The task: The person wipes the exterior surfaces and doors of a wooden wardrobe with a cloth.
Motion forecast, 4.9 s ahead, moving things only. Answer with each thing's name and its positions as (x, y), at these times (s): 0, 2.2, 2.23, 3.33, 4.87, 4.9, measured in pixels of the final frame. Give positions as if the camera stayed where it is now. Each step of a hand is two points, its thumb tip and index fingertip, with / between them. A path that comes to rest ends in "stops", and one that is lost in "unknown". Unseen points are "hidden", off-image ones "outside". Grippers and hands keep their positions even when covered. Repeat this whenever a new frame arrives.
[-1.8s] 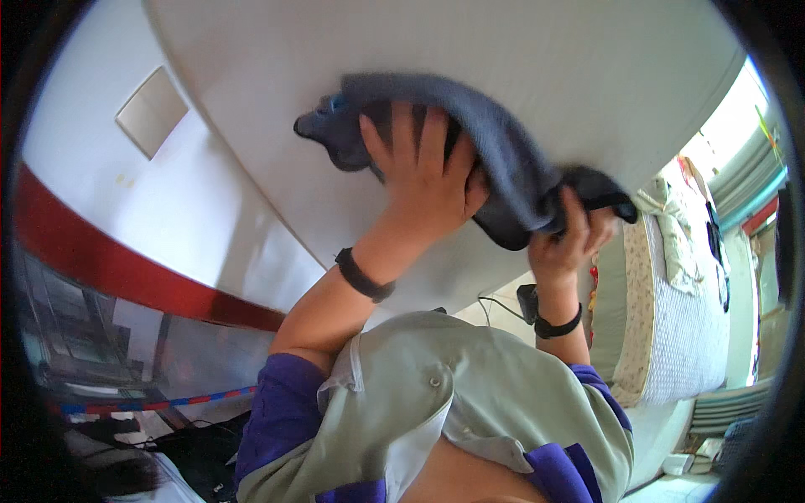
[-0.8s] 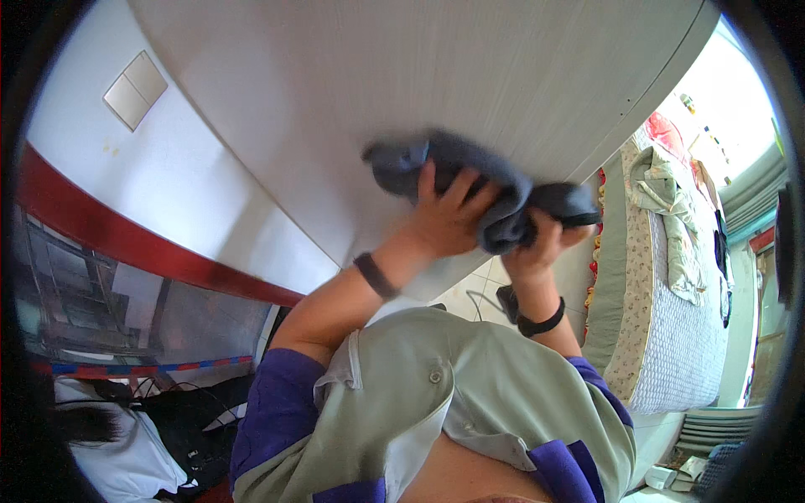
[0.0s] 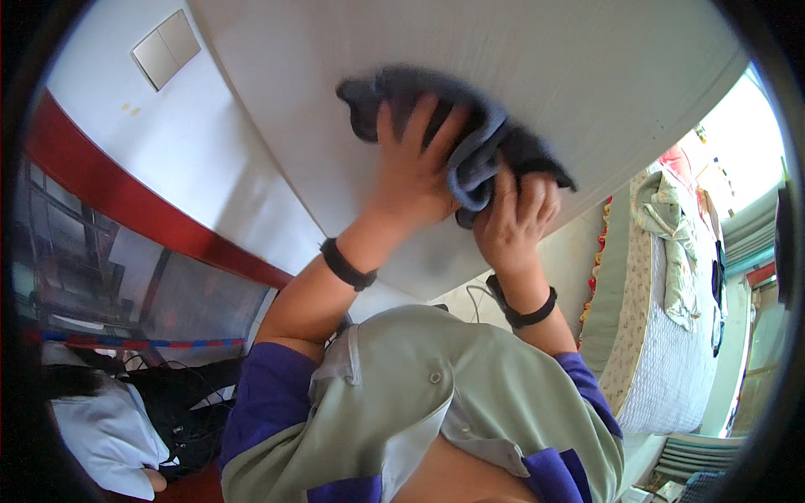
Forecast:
blue-gray cleaning cloth: (468, 132) (181, 214) (180, 212) (134, 180) (149, 184) (132, 174)
left hand: (473, 173)/(480, 130) (200, 220)/(167, 200) (198, 219)/(166, 198) (160, 206)/(142, 174) (161, 205)/(162, 185) (144, 186)/(144, 167)
right hand: (493, 191)/(494, 157) (219, 239)/(209, 208) (218, 240)/(209, 208) (180, 201)/(158, 176) (199, 247)/(186, 206) (186, 236)/(173, 192)

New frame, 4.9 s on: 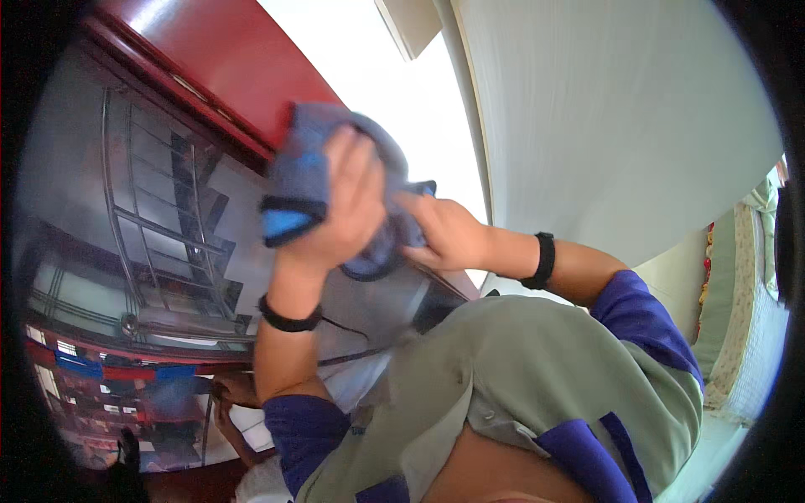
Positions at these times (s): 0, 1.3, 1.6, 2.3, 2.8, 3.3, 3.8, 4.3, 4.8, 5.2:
blue-gray cleaning cloth: (333, 176) (405, 252) (519, 198) (572, 151) outside hidden outside outside (510, 119) (577, 189)
left hand: (371, 189)/(372, 165) (382, 255)/(380, 249) (477, 205)/(479, 189) (564, 160)/(556, 132) unknown
right hand: (408, 246)/(392, 196) (449, 268)/(437, 231) (570, 207)/(571, 174) (593, 194)/(592, 161) unknown

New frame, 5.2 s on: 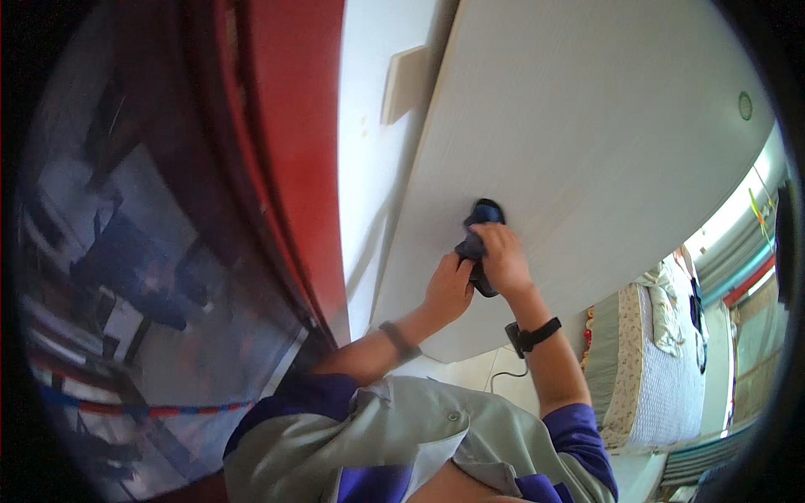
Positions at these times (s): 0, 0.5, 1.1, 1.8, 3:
blue-gray cleaning cloth: (477, 241) (410, 309) (343, 303) (286, 282) (239, 267)
left hand: (466, 281)/(473, 259) (388, 339)/(390, 316) (343, 316)/(315, 284) (283, 302)/(271, 272) (227, 285)/(224, 248)
right hand: (488, 246)/(477, 226) (430, 292)/(434, 267) (341, 305)/(373, 265) (279, 311)/(273, 276) (251, 302)/(245, 269)

